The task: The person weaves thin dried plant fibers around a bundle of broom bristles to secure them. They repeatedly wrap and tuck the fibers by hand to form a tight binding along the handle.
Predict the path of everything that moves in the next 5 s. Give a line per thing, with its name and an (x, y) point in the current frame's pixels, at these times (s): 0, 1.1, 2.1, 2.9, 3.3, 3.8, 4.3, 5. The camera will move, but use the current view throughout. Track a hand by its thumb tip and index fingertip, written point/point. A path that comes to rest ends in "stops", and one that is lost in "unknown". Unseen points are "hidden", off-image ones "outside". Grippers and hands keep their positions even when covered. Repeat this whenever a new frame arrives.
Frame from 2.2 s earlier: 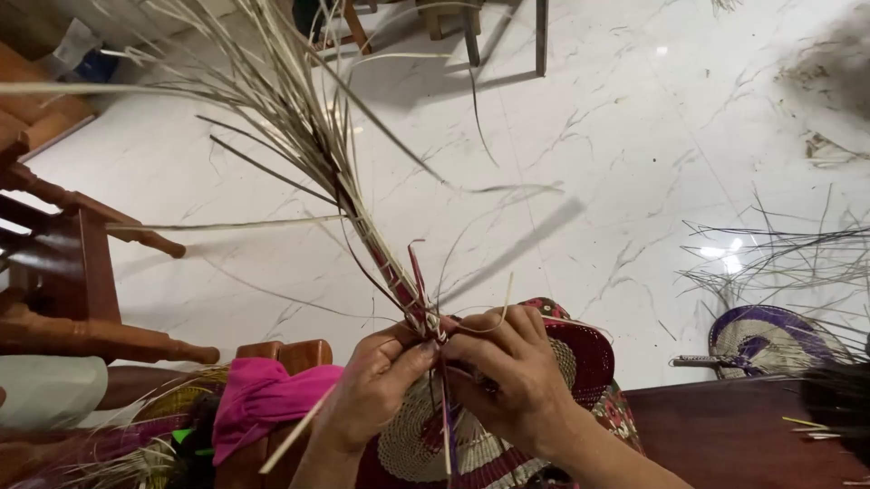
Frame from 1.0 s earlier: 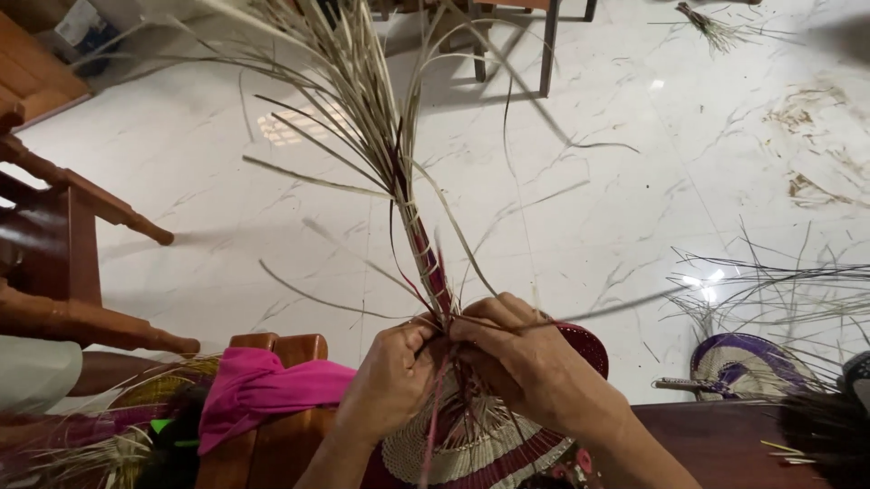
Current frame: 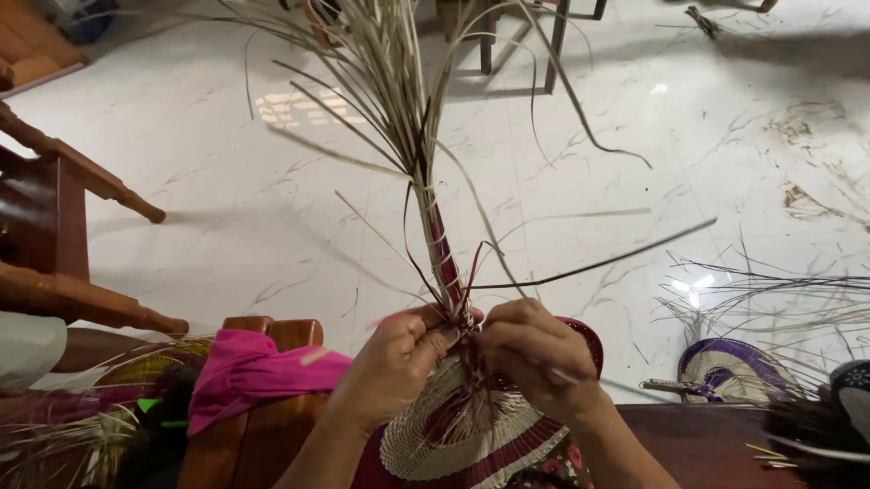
woven fan with bound fiber bundle handle: (446, 274) (447, 272) (450, 279) (448, 277) (450, 279) (433, 285) (427, 284) (440, 292)
left hand: (450, 336)/(465, 339) (466, 329)/(475, 332) (463, 334)/(474, 333) (464, 334)/(440, 324) (451, 355)/(446, 361) (453, 352)/(455, 358) (449, 341)/(459, 355) (478, 351)/(499, 340)
right hand: (491, 349)/(479, 340) (479, 378)/(479, 365) (489, 368)/(479, 338) (497, 353)/(499, 348) (496, 351)/(492, 331) (508, 344)/(507, 318) (467, 403)/(457, 392) (497, 360)/(505, 354)

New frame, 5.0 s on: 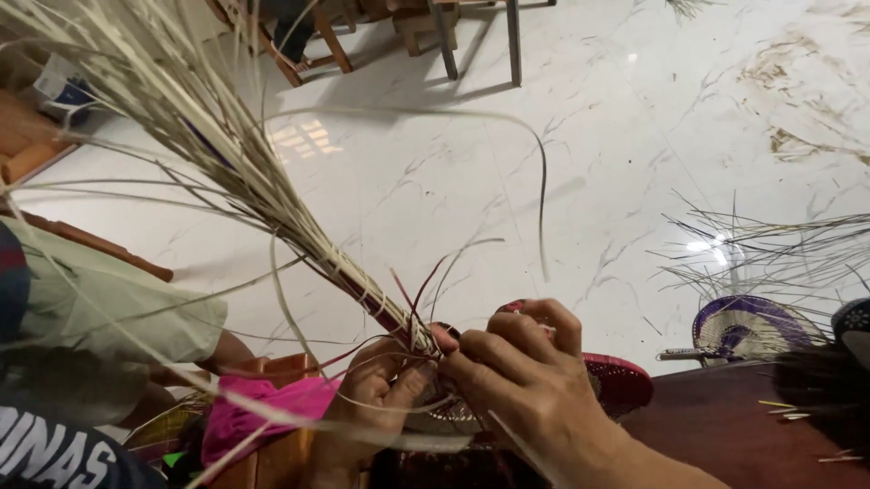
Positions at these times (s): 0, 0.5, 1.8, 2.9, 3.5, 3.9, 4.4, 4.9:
woven fan with bound fiber bundle handle: (382, 310) (382, 300) (363, 308) (387, 290) (393, 305) (395, 303) (398, 301) (406, 287)
left hand: (430, 358)/(452, 344) (435, 365)/(441, 362) (399, 367)/(401, 343) (418, 340)/(439, 324) (422, 355)/(441, 331) (430, 358)/(440, 328) (424, 363)/(432, 341) (446, 347)/(450, 321)
right hand: (443, 365)/(445, 358) (434, 351)/(433, 361) (421, 366)/(422, 347) (436, 336)/(436, 330) (455, 372)/(436, 338) (461, 385)/(467, 407) (453, 399)/(452, 393) (447, 346)/(437, 343)

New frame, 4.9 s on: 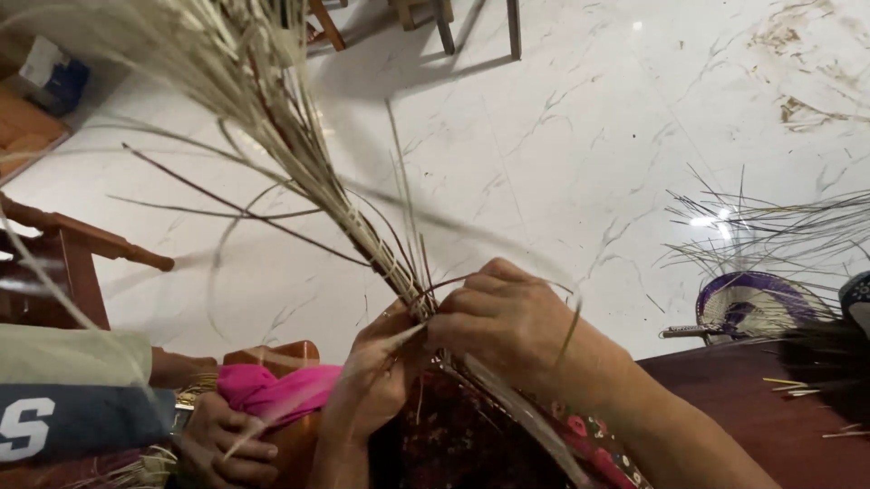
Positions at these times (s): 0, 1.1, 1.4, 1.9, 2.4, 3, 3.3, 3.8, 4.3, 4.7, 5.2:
woven fan with bound fiber bundle handle: (398, 278) (408, 282) (420, 279) (412, 279) (385, 285) (391, 280) (391, 285) (379, 285) (398, 283) (394, 270) (384, 292)
left hand: (442, 339)/(446, 312) (433, 330)/(450, 311) (442, 340)/(461, 328) (431, 348)/(440, 341) (420, 351)/(428, 323) (425, 344)/(429, 376) (425, 345)/(438, 338) (416, 340)/(437, 322) (430, 345)/(446, 337) (433, 351)/(436, 328) (422, 349)/(434, 339)
right hand: (440, 340)/(429, 338) (455, 338)/(435, 324) (452, 346)/(440, 330) (456, 328)/(443, 316) (440, 344)/(436, 335) (439, 359)/(421, 335) (436, 341)/(422, 333) (448, 434)/(431, 390) (419, 348)/(420, 338) (408, 344)/(400, 337) (448, 346)/(443, 339)

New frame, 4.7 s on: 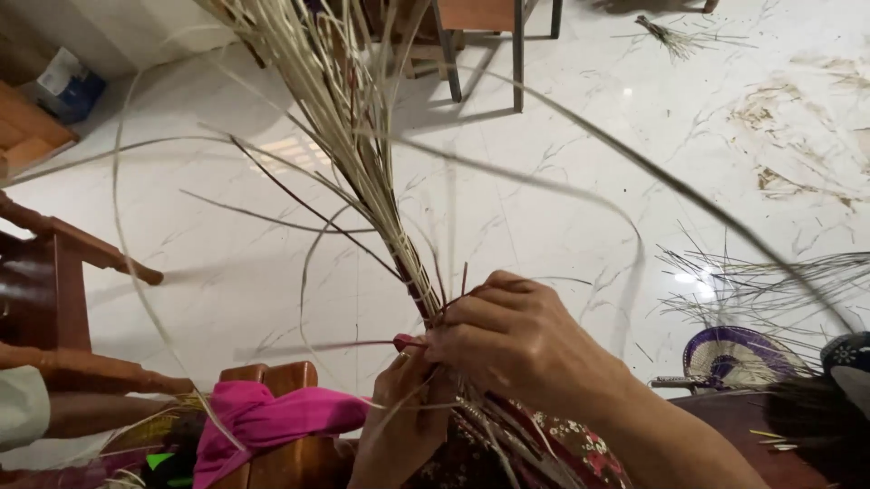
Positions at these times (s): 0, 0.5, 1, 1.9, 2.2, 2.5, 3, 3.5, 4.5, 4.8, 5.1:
woven fan with bound fiber bundle handle: (420, 289) (405, 311) (398, 311) (407, 305) (409, 313) (382, 314) (364, 300) (388, 296) (389, 299) (380, 304) (391, 306)
left hand: (447, 370)/(450, 349) (436, 368)/(447, 360) (423, 379)/(417, 342) (433, 364)/(441, 344) (434, 361)/(446, 346) (419, 364)/(436, 351) (408, 352)/(412, 342) (409, 344)/(427, 328) (397, 362)/(414, 344) (379, 373)/(381, 352) (400, 367)/(416, 352)
right hand: (433, 358)/(429, 348) (465, 365)/(460, 358) (454, 358)/(456, 352) (443, 368)/(438, 361) (443, 374)/(440, 385) (455, 382)/(441, 382) (413, 351)/(405, 329) (437, 351)/(438, 345) (466, 326)/(460, 324) (516, 308)/(504, 286) (509, 402)/(508, 411)

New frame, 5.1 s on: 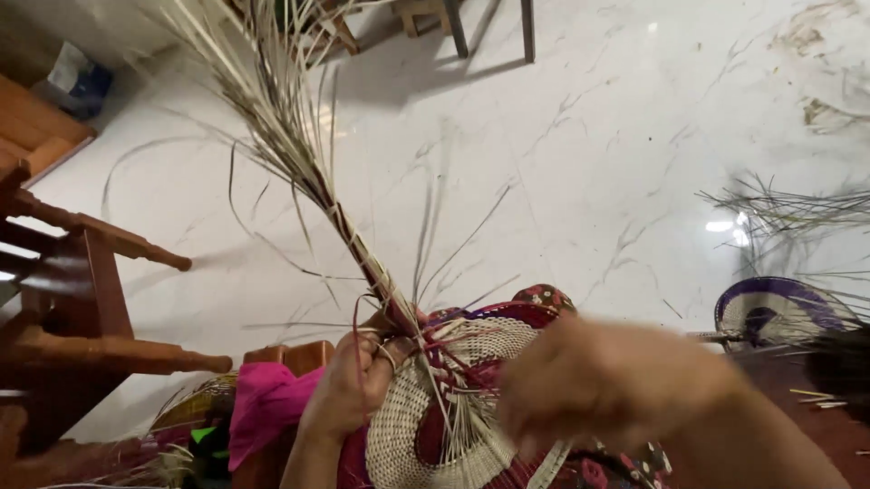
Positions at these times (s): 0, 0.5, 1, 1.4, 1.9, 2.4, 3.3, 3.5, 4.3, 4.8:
woven fan with bound fiber bundle handle: (387, 293) (396, 295) (409, 287) (408, 276) (403, 270) (411, 267) (410, 270) (412, 267) (419, 270) (415, 281)
left hand: (406, 352)/(423, 335) (413, 365)/(415, 381) (410, 354)/(422, 363) (415, 341)/(420, 336) (403, 342)/(425, 325) (407, 348)/(424, 321) (415, 341)/(435, 339) (412, 345)/(432, 327) (415, 344)/(429, 333) (432, 343)/(444, 325)
right hand: (509, 397)/(510, 404) (480, 474)/(510, 459) (453, 333)/(451, 330) (433, 304)/(437, 302) (411, 333)/(400, 327) (419, 340)/(412, 332) (441, 317)/(411, 279) (431, 325)/(400, 301) (429, 339)/(412, 321) (479, 362)/(465, 359)

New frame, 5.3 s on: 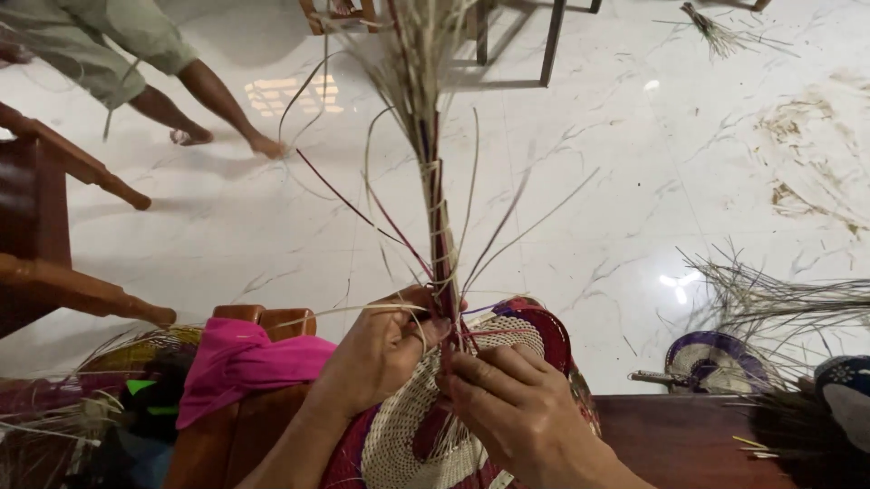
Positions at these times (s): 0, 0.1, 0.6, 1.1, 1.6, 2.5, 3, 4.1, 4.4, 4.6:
woven fan with bound fiber bundle handle: (443, 266) (440, 267) (443, 268) (452, 271) (462, 271) (471, 244) (457, 264) (468, 265) (465, 265) (474, 261)
left hand: (444, 329)/(458, 322) (448, 326)/(457, 318) (453, 327)/(474, 311) (459, 329)/(479, 312) (466, 326)/(484, 310) (468, 332)/(475, 331) (449, 330)/(449, 337) (474, 328)/(478, 310) (481, 328)/(495, 318) (492, 327)/(504, 316)
right hand: (433, 405)/(434, 385) (435, 413)/(429, 387) (465, 364)/(473, 336) (476, 364)/(472, 331) (465, 383)/(469, 385) (458, 304)/(460, 293) (497, 320)/(492, 297) (488, 348)/(499, 335) stops

